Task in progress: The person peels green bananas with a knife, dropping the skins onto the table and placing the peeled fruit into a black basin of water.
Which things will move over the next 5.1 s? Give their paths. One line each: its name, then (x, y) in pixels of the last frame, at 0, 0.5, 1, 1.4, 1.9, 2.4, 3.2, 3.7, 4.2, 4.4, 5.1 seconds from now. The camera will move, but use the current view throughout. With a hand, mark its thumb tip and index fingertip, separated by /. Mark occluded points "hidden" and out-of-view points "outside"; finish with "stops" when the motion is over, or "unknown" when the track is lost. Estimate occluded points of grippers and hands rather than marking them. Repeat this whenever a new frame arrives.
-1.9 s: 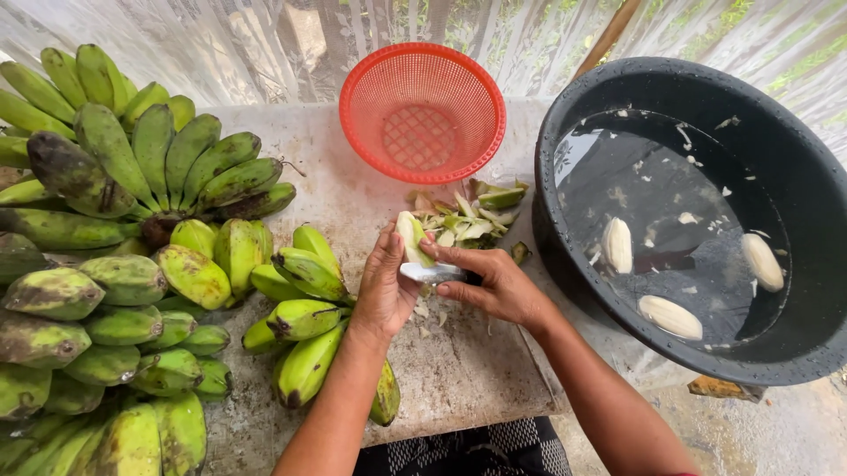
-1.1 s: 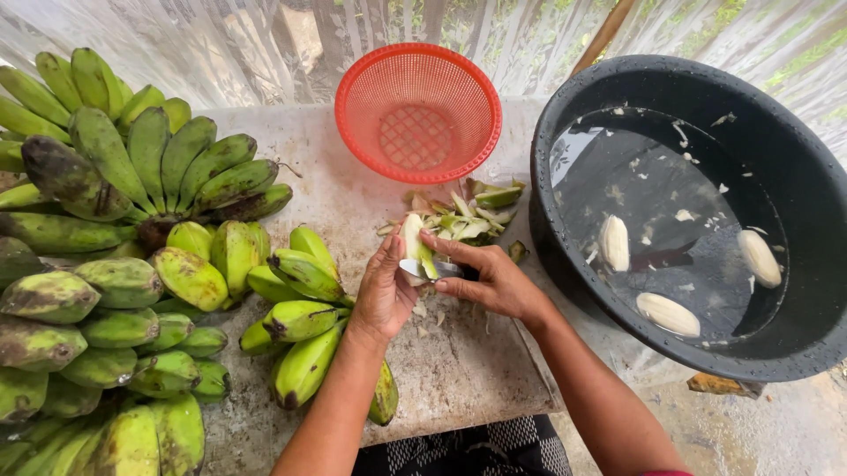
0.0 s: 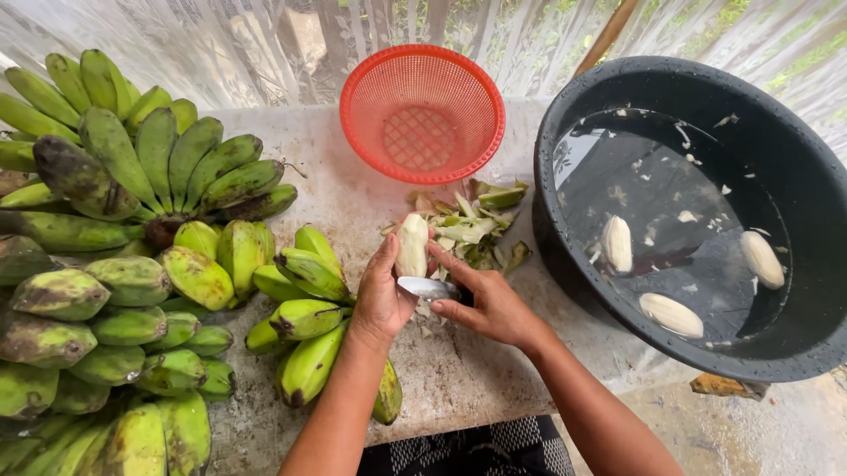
kitchen knife: (447, 292) (472, 265) (447, 252) (430, 290) (460, 245) (431, 299) (424, 288) (437, 265) (458, 245) (438, 266) (435, 278)
left hand: (386, 235)/(412, 219) (386, 235)/(412, 222) (387, 235)/(407, 223) (388, 235)/(418, 226) (406, 242)/(421, 222) (404, 242)/(416, 219) (392, 234)/(416, 222) (395, 242)/(413, 226) stops
right hand: (430, 313)/(430, 245) (457, 252)/(442, 254) (431, 258)/(450, 261) (428, 301)/(430, 284) (449, 247)/(465, 259) (430, 308)/(446, 306) (421, 302)/(427, 288) (428, 273)/(430, 279) (453, 254)/(459, 265) (429, 277)/(432, 268) (427, 291)/(442, 291)

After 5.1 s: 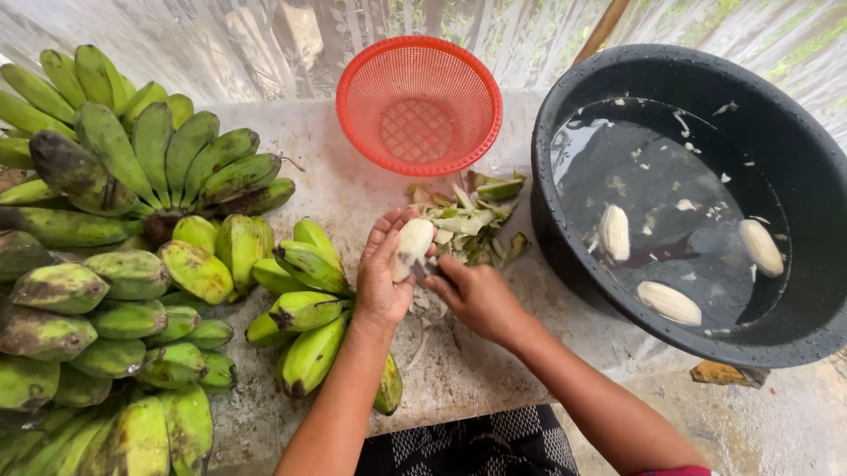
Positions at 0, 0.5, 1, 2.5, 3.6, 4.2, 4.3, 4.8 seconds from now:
kitchen knife: (434, 268) (459, 234) (463, 239) (469, 236) (466, 236) (461, 242) (451, 252) (459, 235)
left hand: (393, 232)/(399, 212) (406, 234)/(414, 218) (406, 233)/(414, 214) (412, 238)/(426, 223) (418, 244)/(423, 220) (410, 241)/(419, 217) (407, 240)/(413, 219) (402, 232)/(421, 216)
right hand: (426, 282)/(441, 282) (454, 240)/(460, 253) (459, 248)/(468, 259) (460, 238)/(461, 255) (458, 244)/(472, 258) (453, 251)/(463, 259) (448, 262)/(464, 264) (452, 246)/(456, 256)

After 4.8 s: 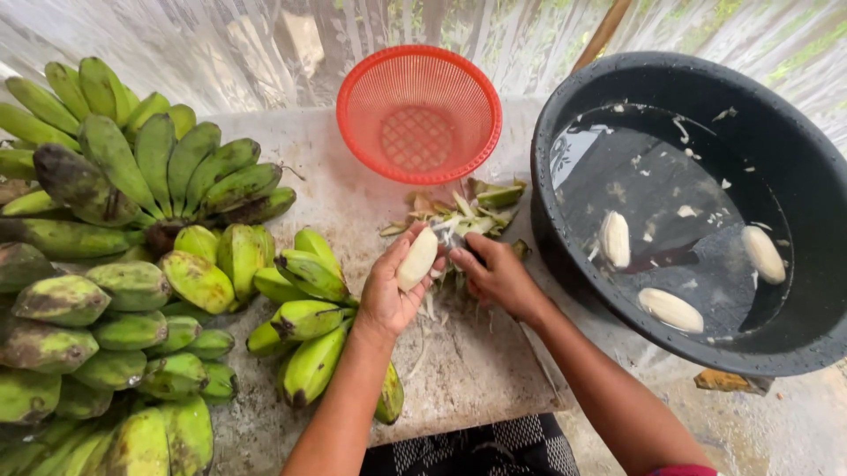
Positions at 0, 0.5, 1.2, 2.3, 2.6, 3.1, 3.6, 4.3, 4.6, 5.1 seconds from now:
kitchen knife: (459, 243) (426, 290) (438, 270) (437, 271) (451, 258) (456, 254) (429, 293) (459, 245) (428, 284) (444, 281)
left hand: (402, 240)/(422, 224) (399, 239)/(421, 225) (399, 244)/(412, 226) (400, 240)/(421, 222) (403, 241)/(423, 224) (407, 246)/(429, 222) (413, 246)/(426, 223) (395, 238)/(416, 218) (398, 238)/(414, 214) (399, 238)/(399, 208)
right hand: (453, 254)/(457, 263) (422, 307)/(436, 301) (430, 281)/(448, 282) (432, 286)/(438, 282) (443, 268)/(451, 274) (451, 267)/(449, 273) (425, 308)/(444, 302) (450, 250)/(455, 266) (421, 294)/(431, 299) (441, 292)/(448, 304)

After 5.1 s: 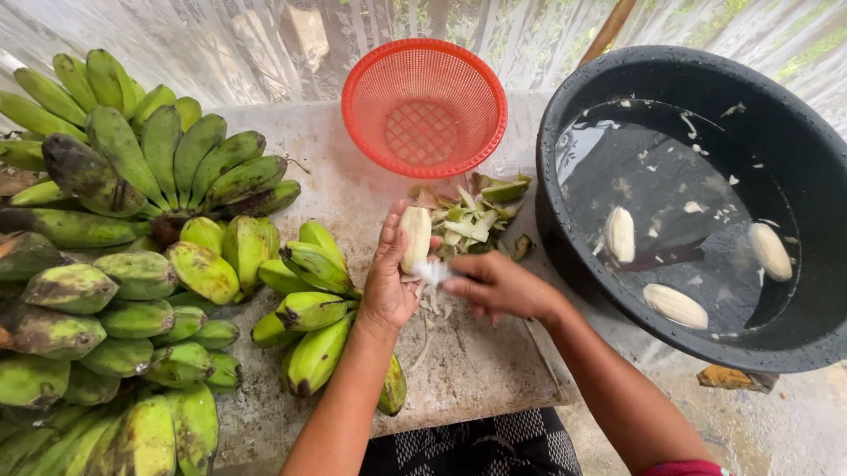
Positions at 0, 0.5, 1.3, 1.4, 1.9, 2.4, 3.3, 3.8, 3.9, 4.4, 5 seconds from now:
kitchen knife: (447, 275) (450, 240) (443, 264) (452, 246) (450, 252) (434, 268) (478, 233) (462, 237) (443, 253) (469, 236) (462, 244)
left hand: (402, 232)/(402, 202) (395, 229)/(415, 210) (393, 229)/(412, 211) (398, 229)/(416, 211) (399, 235)/(413, 214) (393, 234)/(410, 213) (395, 229)/(414, 212) (399, 231)/(421, 217) (401, 231)/(423, 217) (416, 242)/(418, 211) (410, 238)/(418, 212)
right hand: (444, 285)/(450, 297) (442, 249)/(452, 263) (435, 274)/(439, 279) (448, 256)/(444, 249) (448, 265)/(464, 267) (431, 280)/(446, 272) (474, 242)/(480, 254) (455, 247)/(452, 255) (436, 267)/(438, 267) (460, 243)/(470, 259) (460, 256)/(451, 258)

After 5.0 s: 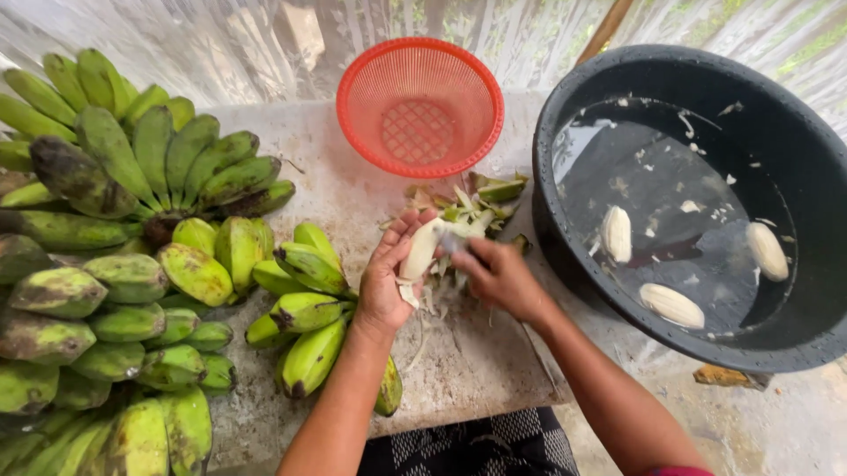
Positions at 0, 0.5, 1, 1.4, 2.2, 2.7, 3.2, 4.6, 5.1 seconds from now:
kitchen knife: (458, 246) (478, 238) (455, 239) (468, 239) (496, 233) (403, 219) (315, 205) (457, 227) (435, 253)
peeled white banana: (421, 250) (420, 246) (421, 244) (416, 247) (464, 245) (650, 109) stops
single green banana: (311, 268) (311, 268) (311, 268) (311, 268) (311, 268) (311, 268) (323, 245) (422, 215) (422, 222)
small bunch of green bananas: (314, 317) (314, 317) (314, 317) (314, 317) (314, 317) (314, 317) (300, 318) (305, 291) (305, 291)
left hand: (406, 240)/(413, 213) (397, 234)/(418, 220) (398, 235)/(414, 214) (392, 230)/(417, 219) (432, 223)/(445, 239) (344, 311)/(280, 260) (314, 294)/(303, 254) (439, 243)/(422, 194) (430, 242)/(413, 208)
right hand: (456, 258)/(447, 259) (479, 246)/(469, 217) (455, 257)/(449, 221) (473, 261)/(468, 230) (460, 250)/(467, 223) (501, 197)/(495, 171) (317, 246)/(317, 222) (466, 254)/(460, 213) (432, 271)/(443, 229)

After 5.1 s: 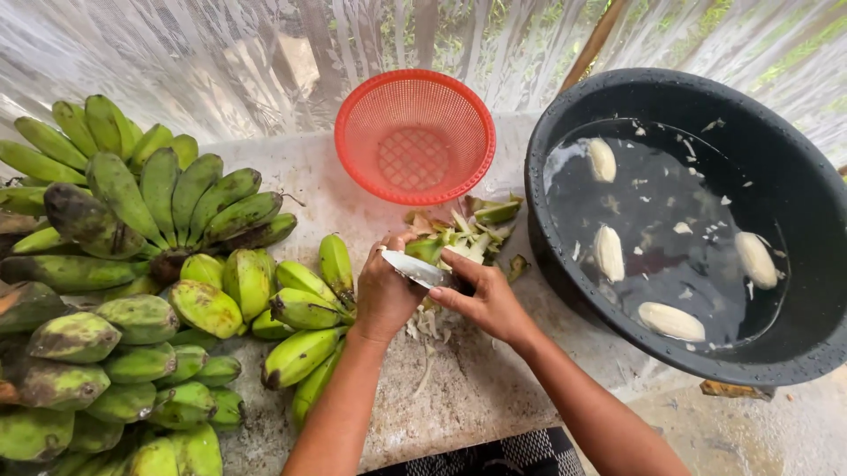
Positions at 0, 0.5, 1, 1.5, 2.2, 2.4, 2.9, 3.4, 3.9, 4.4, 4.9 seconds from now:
kitchen knife: (437, 276) (452, 282) (499, 308) (436, 297) (438, 294) (433, 288) (451, 283) (486, 275) (481, 276) (433, 298) (432, 297)
single green banana: (423, 250) (436, 250) (363, 260) (410, 262) (412, 264) (408, 268) (410, 273) (407, 263) (412, 257) (405, 256) (402, 261)
left hand: (431, 267)/(414, 235) (418, 260)/(411, 237) (376, 264)/(360, 238) (379, 259)/(403, 247) (380, 264)/(404, 251) (380, 267)/(403, 252) (399, 263)/(415, 257) (386, 250)/(405, 236) (398, 258)/(404, 228) (383, 251)/(402, 231) (381, 252)/(396, 230)
right hand: (435, 295)/(443, 253) (442, 268)/(441, 263) (482, 256)/(473, 262) (432, 315)/(438, 244) (434, 316)/(438, 249) (444, 300)/(438, 250) (460, 289)/(448, 261) (494, 259)/(469, 226) (477, 259)/(468, 223) (423, 312)/(428, 248) (420, 315)/(421, 254)

